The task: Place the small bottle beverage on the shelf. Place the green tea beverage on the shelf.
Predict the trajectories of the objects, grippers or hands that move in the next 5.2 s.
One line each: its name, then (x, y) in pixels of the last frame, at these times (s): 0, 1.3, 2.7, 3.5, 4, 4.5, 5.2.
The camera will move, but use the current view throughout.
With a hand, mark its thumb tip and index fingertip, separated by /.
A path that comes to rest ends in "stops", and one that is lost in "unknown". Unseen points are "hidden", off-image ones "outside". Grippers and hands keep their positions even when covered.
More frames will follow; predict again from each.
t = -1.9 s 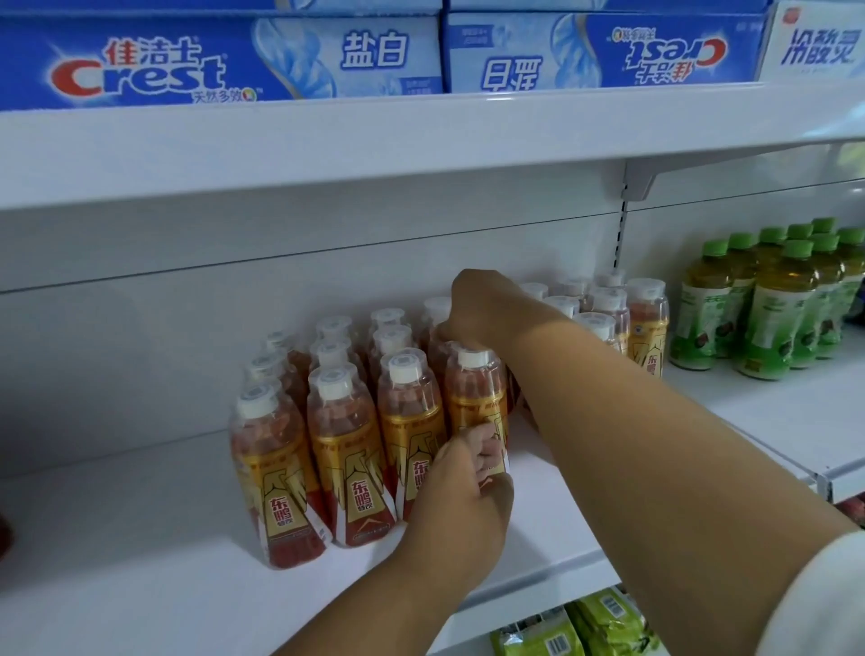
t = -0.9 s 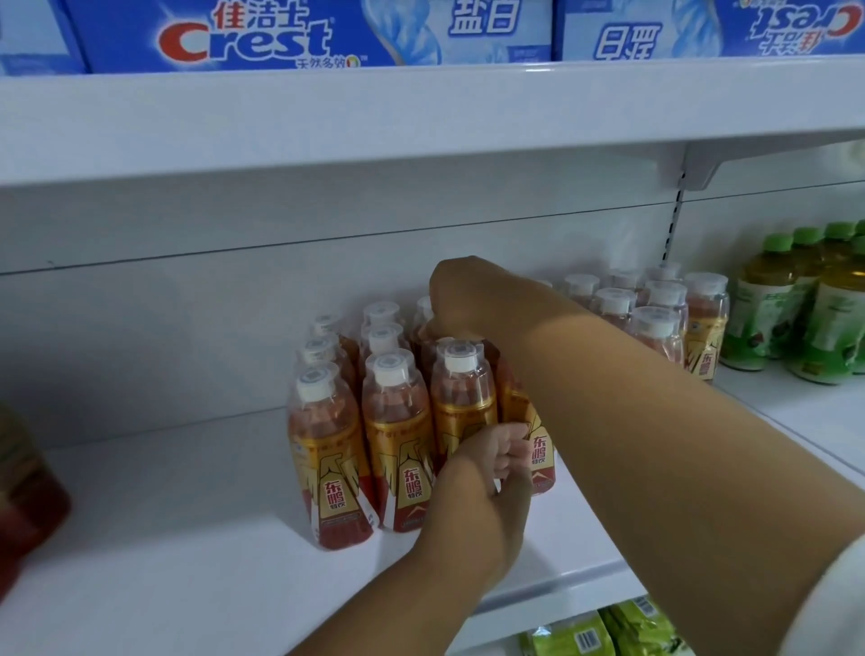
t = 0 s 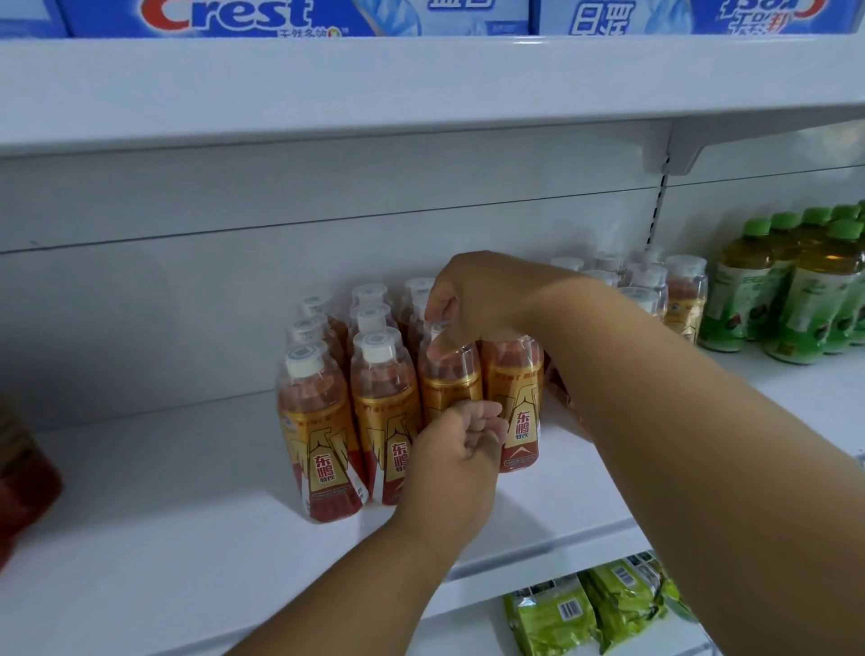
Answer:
left hand: (485, 433)/(505, 410) outside outside outside outside unknown
right hand: (421, 352)/(424, 314) outside outside outside outside outside unknown

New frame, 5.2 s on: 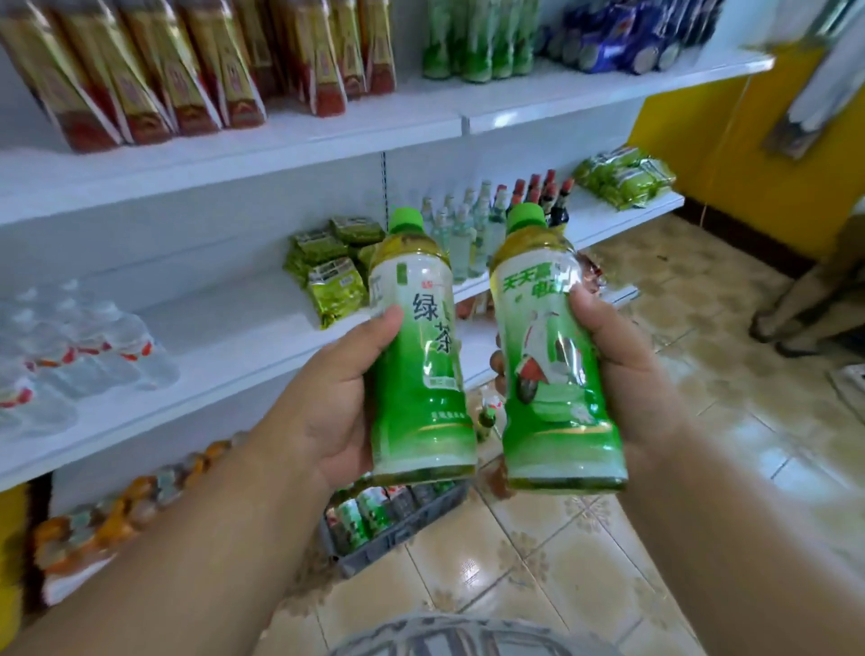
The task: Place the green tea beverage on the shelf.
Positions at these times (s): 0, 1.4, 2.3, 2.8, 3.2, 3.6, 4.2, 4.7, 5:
green tea bottle: (416, 354) (702, 152) (730, 88) (629, 30) outside (482, 14) (457, 23) (457, 17) (460, 15)
green tea bottle: (551, 357) (814, 123) (788, 54) outside outside (540, 4) (525, 3) stops
left hand: (403, 319)/(446, 333) (684, 110)/(703, 141) (718, 51)/(716, 69) (631, 10)/(613, 21) outside (476, 18)/outside (460, 48)/(448, 17) (466, 36)/(445, 11) (466, 38)/(454, 9)
right hand: (561, 298)/(495, 313) (811, 81)/(755, 116) (769, 33)/(741, 58) outside outside (524, 19)/(520, 1) (511, 23)/(508, 2) (509, 29)/(505, 12) (509, 28)/(509, 6)

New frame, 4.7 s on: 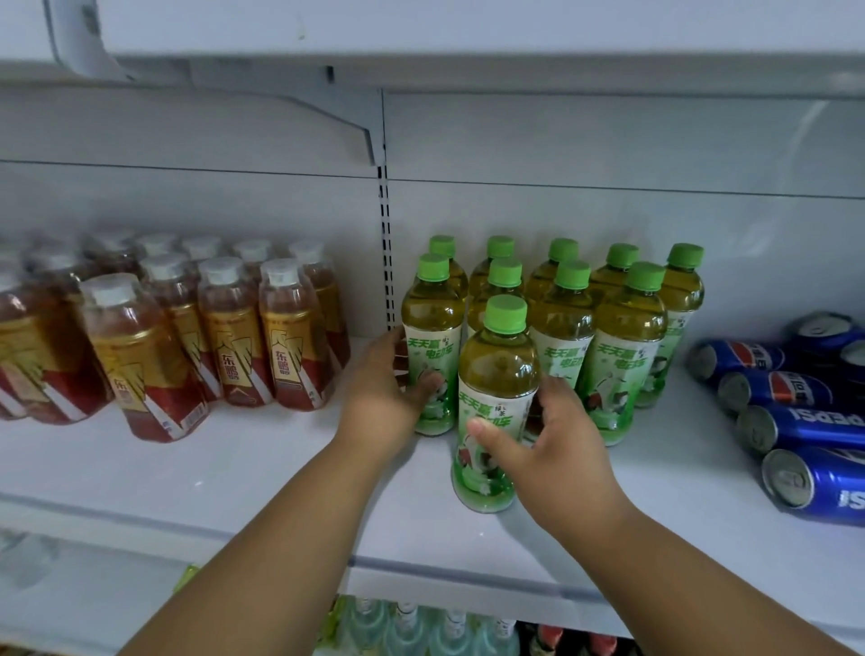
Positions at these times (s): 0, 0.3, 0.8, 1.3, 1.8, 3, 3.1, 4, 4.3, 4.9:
green tea bottle: (495, 406) (493, 404) (555, 411) (690, 412) (698, 382) (679, 364) (679, 364) (683, 359) stops
left hand: (442, 377)/(419, 332) (440, 379)/(424, 336) (434, 387)/(395, 347) (599, 426)/(592, 393) (628, 411)/(627, 378) (645, 411)/(632, 373) (647, 412)/(633, 374) (631, 417)/(626, 381) (620, 448)/(620, 407) outside
right hand: (468, 424)/(491, 380) (468, 422)/(494, 377) (535, 428)/(562, 384) (672, 421)/(703, 391) (680, 388)/(710, 365) (668, 368)/(688, 338) (666, 380)/(695, 346) (667, 401)/(709, 365) (654, 440)/(681, 390) outside

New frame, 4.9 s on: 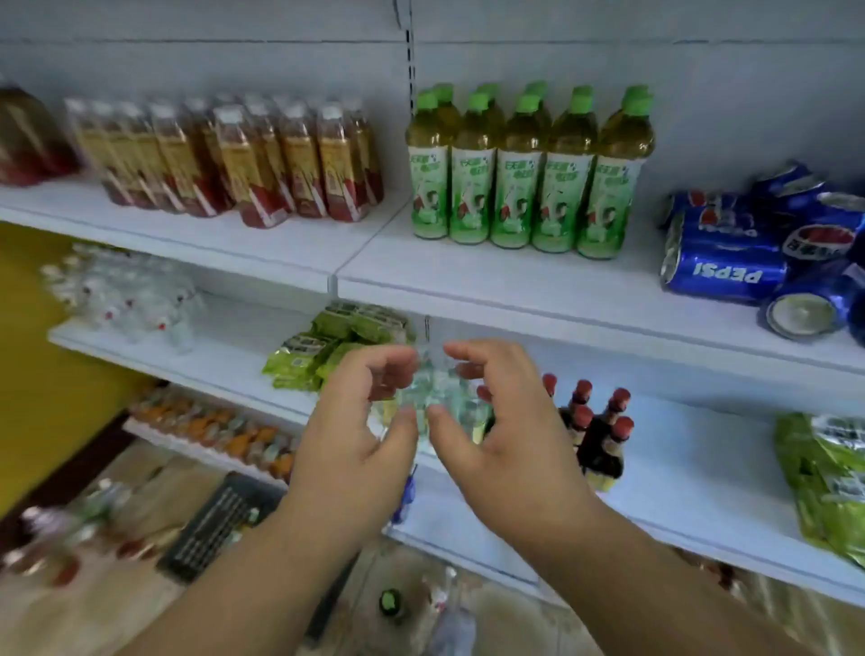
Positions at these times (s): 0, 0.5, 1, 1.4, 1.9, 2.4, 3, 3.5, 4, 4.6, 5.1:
green tea bottle: hidden hidden hidden hidden (194, 553) (194, 553) (194, 553) (194, 553) (201, 546) (101, 498) outside
green tea bottle: hidden hidden hidden hidden (236, 570) (236, 570) (236, 570) (236, 570) (244, 562) (165, 515) (33, 475)
left hand: (406, 406)/(418, 356) outside outside outside outside outside (128, 493)/(136, 480) unknown
right hand: (427, 404)/(435, 346) outside outside outside outside outside (127, 507)/(138, 503) (232, 572)/(241, 573) (229, 569)/(237, 573) (164, 503)/(160, 511) (32, 456)/(38, 459)

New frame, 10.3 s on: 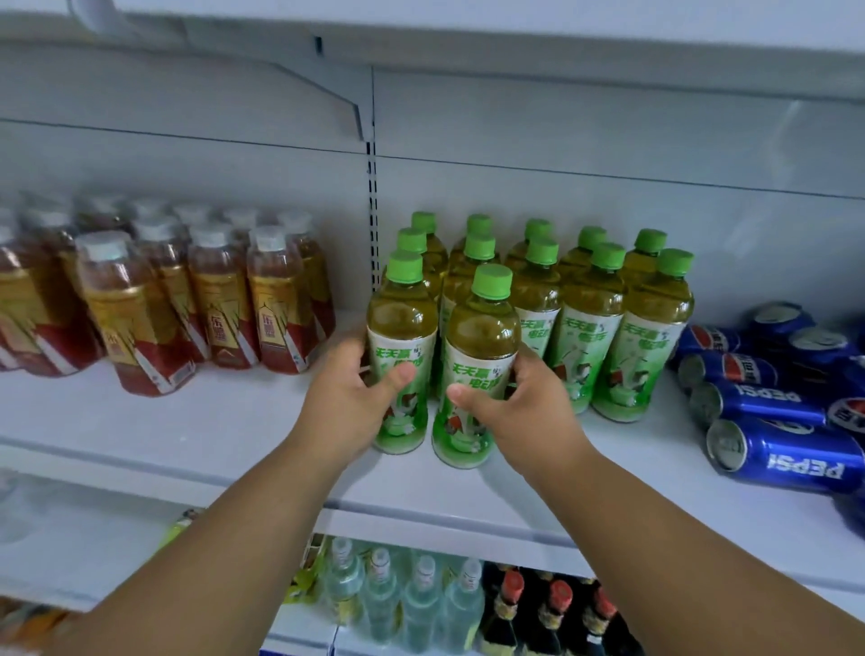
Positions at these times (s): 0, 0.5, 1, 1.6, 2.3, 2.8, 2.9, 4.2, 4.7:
left hand: (413, 362)/(400, 328) (416, 395)/(404, 332) (419, 399)/(389, 334) (417, 396)/(396, 332) (414, 402)/(381, 329) (418, 450)/(404, 415) (426, 495)/(423, 461) unknown
right hand: (450, 391)/(469, 358) (446, 389)/(487, 343) (444, 385)/(489, 342) (441, 383)/(482, 342) (444, 392)/(493, 343) (460, 447)/(505, 380) (463, 479)/(500, 408) unknown

